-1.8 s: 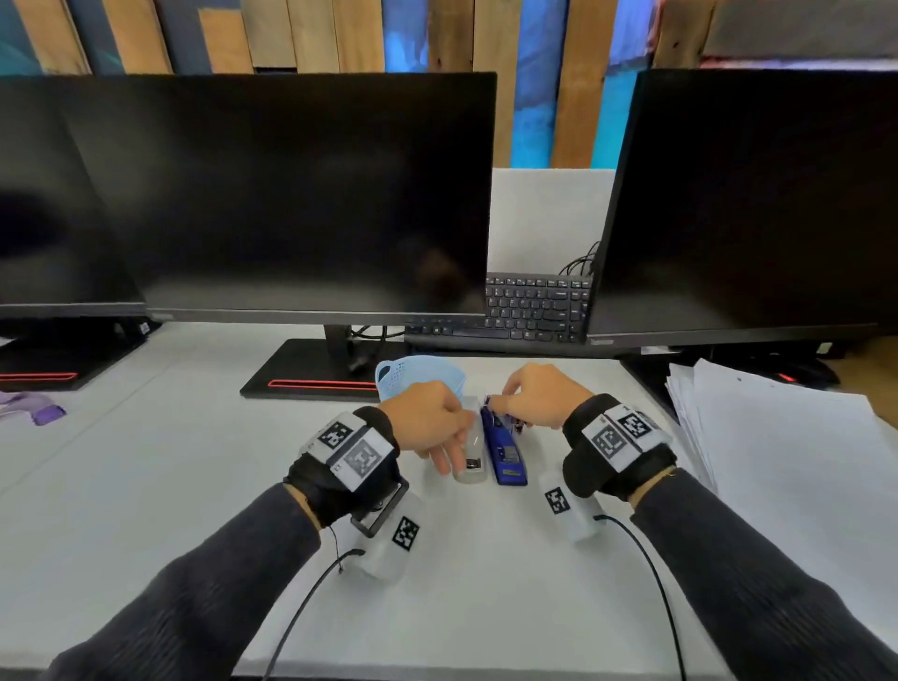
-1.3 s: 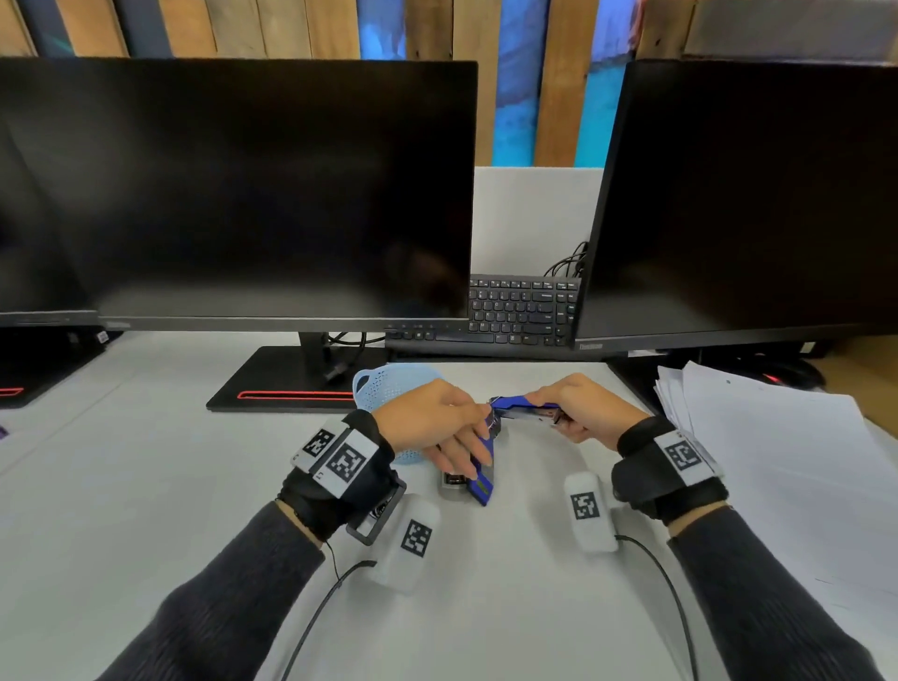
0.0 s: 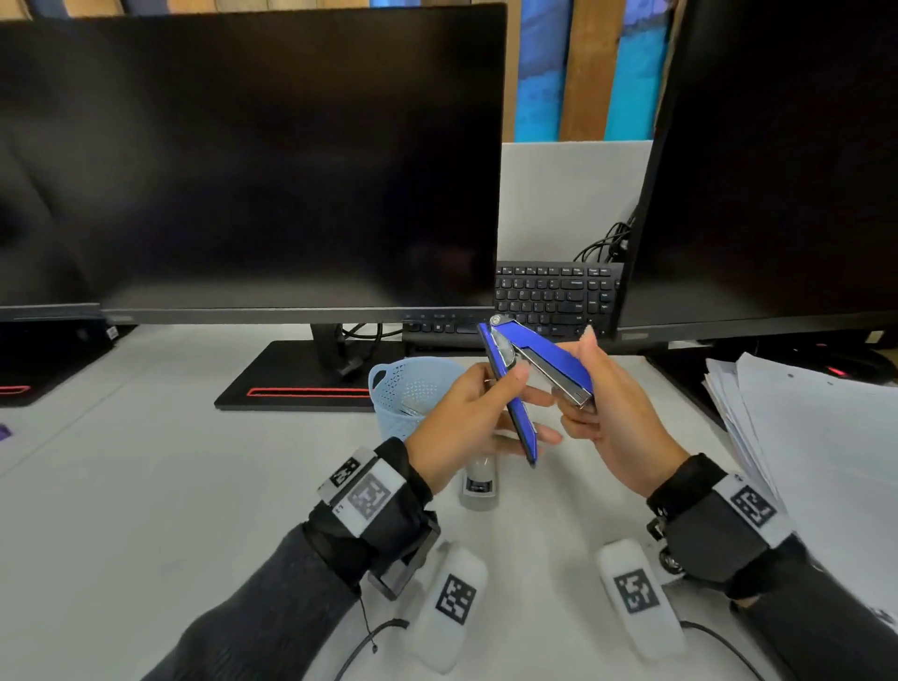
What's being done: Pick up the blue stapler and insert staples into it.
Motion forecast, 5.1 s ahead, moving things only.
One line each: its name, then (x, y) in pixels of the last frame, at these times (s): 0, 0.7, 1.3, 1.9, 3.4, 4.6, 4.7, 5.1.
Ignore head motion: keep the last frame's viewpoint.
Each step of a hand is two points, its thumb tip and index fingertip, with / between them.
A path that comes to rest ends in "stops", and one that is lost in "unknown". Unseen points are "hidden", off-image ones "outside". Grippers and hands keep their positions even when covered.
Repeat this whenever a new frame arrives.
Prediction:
blue stapler: (535, 369) (520, 386) (515, 398) (496, 383) (550, 409) (517, 365) (510, 368) (493, 373)
left hand: (527, 362)/(532, 374) (542, 382)/(540, 374) (558, 423)/(561, 400) (531, 409)/(521, 357) (529, 495)/(565, 430) (456, 319)/(457, 297) (455, 316)/(447, 292) (445, 307)/(401, 271)
right hand: (581, 332)/(535, 358) (549, 363)/(554, 392) (537, 370)/(546, 401) (529, 383)/(511, 335) (621, 320)/(626, 321) (602, 333)/(572, 356) (578, 347)/(555, 363) (561, 372)/(534, 368)

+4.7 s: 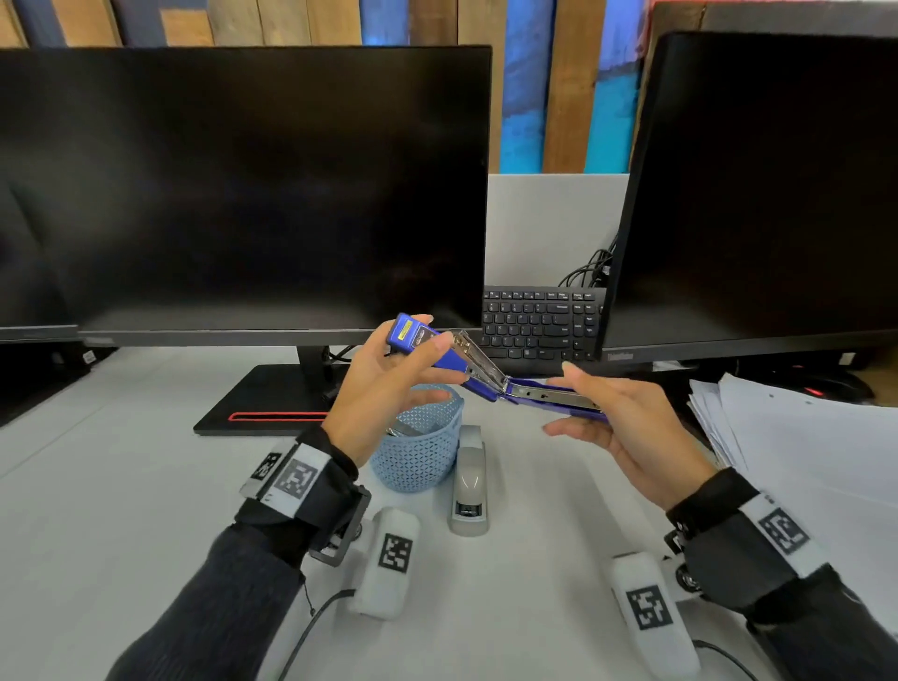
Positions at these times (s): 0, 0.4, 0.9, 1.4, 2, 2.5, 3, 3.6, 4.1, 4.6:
blue stapler: (500, 385) (483, 390) (440, 406) (400, 407) (375, 401) (370, 391) (369, 395) (377, 405) (404, 418) (371, 417)
strip of staples: hidden hidden hidden hidden hidden hidden (440, 408) (431, 373) (430, 333) (428, 371)
left hand: (445, 335)/(436, 312) (434, 326)/(391, 292) (410, 312)/(415, 310) (355, 305)/(378, 333) (319, 307)/(353, 331) (301, 304)/(341, 317) (307, 305)/(345, 318) (326, 305)/(361, 331) (376, 320)/(397, 338) (336, 326)/(349, 346)
right hand: (566, 366)/(543, 382) (550, 390)/(524, 387) (476, 455)/(456, 407) (432, 448)/(415, 416) (422, 408)/(423, 409) (430, 431)/(429, 422) (435, 398)/(440, 397) (445, 365)/(431, 350) (434, 304)/(436, 311) (441, 351)/(442, 359)

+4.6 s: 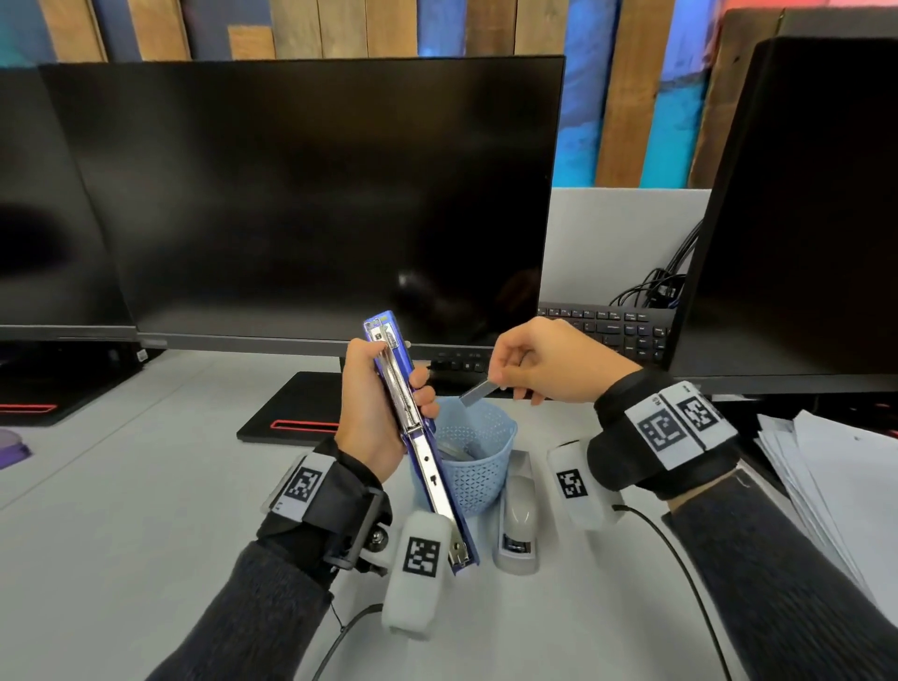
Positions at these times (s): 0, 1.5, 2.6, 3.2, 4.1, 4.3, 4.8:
blue stapler: (420, 438) (475, 457) (469, 449) (464, 442) (424, 377) (427, 370) (449, 346)
strip of staples: (478, 392) (470, 337) (453, 340) (438, 343) hidden hidden hidden
left hand: (388, 341)/(401, 363) (476, 398)/(482, 353) (467, 393)/(474, 329) (457, 384)/(455, 338) (387, 335)/(385, 326) (392, 335)/(386, 315) (448, 325)/(446, 307)
right hand: (493, 372)/(494, 380) (467, 296)/(454, 299) (453, 331)/(443, 311) (445, 337)/(429, 321) (474, 444)/(468, 398) (486, 396)/(488, 387) (456, 306)/(487, 312)

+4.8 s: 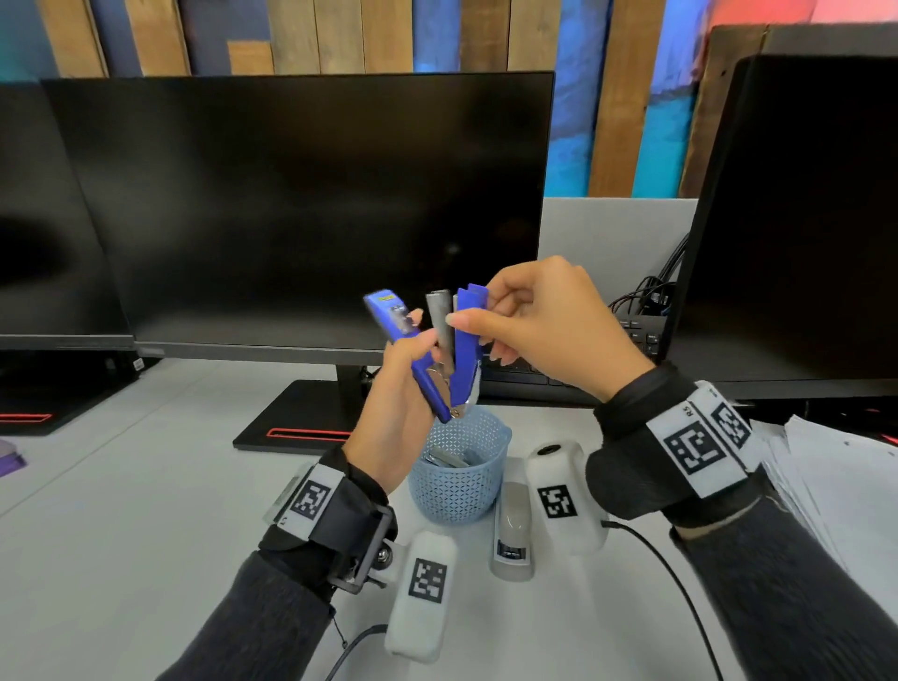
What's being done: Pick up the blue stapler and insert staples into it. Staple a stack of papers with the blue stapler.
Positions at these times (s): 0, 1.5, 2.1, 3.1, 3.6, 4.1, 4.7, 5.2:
blue stapler: (443, 354) (656, 369) outside outside outside outside outside outside
stack of white papers marked PAGE 7: (846, 491) (846, 491) (846, 491) (846, 491) outside outside outside outside
left hand: (442, 333)/(441, 315) (643, 428)/(653, 441) outside (799, 573)/(790, 586) (801, 568)/(758, 553) (734, 404)/(722, 412) (833, 561)/(805, 537) (845, 507)/(848, 509)
right hand: (450, 315)/(481, 320) (659, 318)/(627, 332) outside outside outside outside outside outside

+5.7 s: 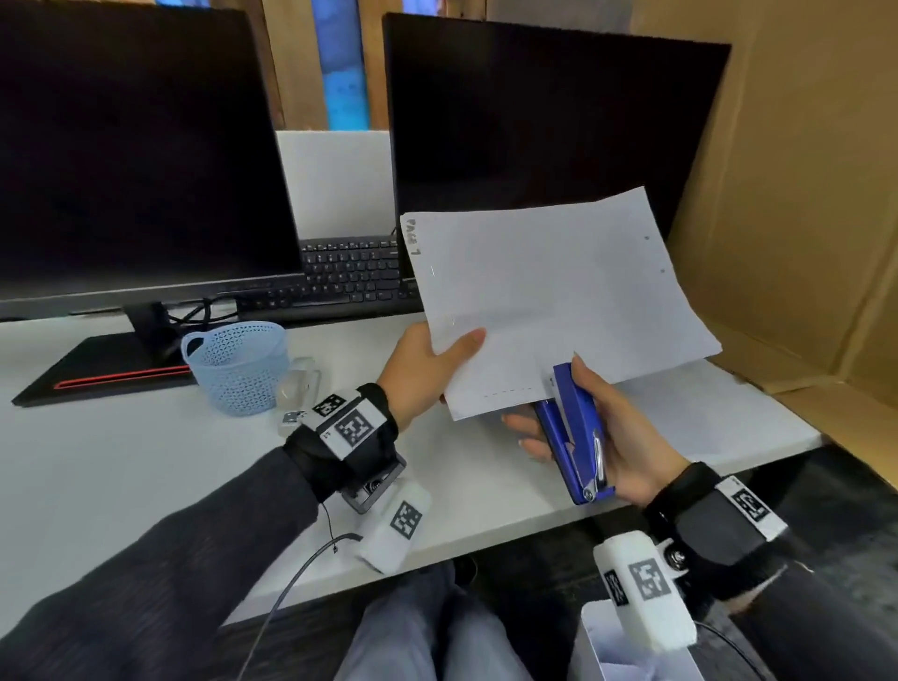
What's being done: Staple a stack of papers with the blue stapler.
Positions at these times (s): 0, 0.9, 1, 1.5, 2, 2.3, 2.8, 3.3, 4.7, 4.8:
blue stapler: (575, 434) (539, 448) (535, 447) (534, 459) (546, 453) (547, 454) (549, 454) (553, 451) (559, 449) (561, 445)
stack of white papers marked PAGE 7: (550, 300) (533, 286) (515, 287) (510, 288) (515, 287) (505, 286) (512, 288) (522, 280) (514, 289) (514, 288)
left hand: (481, 325)/(491, 325) (448, 323)/(459, 314) (437, 322)/(447, 309) (429, 330)/(440, 316) (433, 334)/(445, 322) stops
right hand: (574, 361)/(524, 369) (560, 362)/(511, 378) (573, 366)/(508, 375) (564, 359)/(510, 379) (563, 366)/(512, 379) (563, 366)/(514, 379) (562, 368)/(517, 383) (571, 363)/(521, 380) (566, 364)/(535, 391) (570, 364)/(533, 391)

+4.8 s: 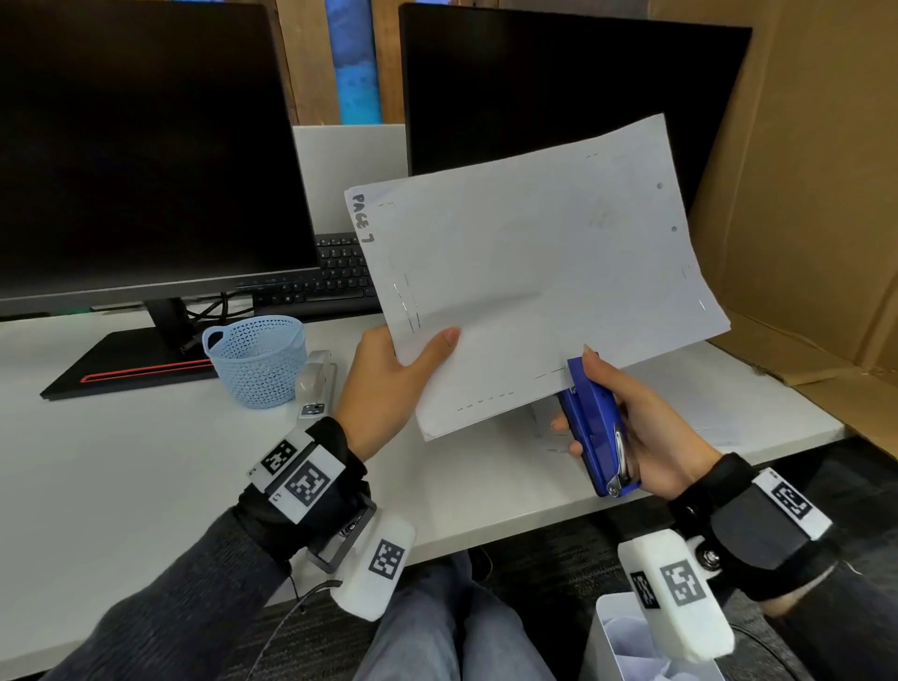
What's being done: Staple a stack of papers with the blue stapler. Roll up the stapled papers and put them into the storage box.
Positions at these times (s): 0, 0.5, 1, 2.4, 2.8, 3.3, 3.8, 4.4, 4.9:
blue stapler: (598, 427) (638, 389) (577, 377) stops
stack of white papers marked PAGE 7: (533, 278) (452, 272) (418, 288) (466, 421) (462, 430) (464, 428) (452, 414) (497, 382) (468, 373)
left hand: (454, 326)/(463, 316) (400, 314)/(408, 303) (364, 328)/(366, 305) (462, 407)/(467, 382) (460, 393)/(470, 393) (459, 398)/(466, 384) (429, 389)/(419, 365) (423, 402)/(422, 381) (422, 345)/(417, 353)
right hand: (590, 355)/(552, 381) (586, 326)/(619, 377) (598, 309)/(619, 336) (481, 407)/(481, 410) (473, 417)/(482, 420) (473, 417)/(477, 421) (479, 415)/(482, 402) (570, 324)/(557, 285) (482, 420)/(531, 301)

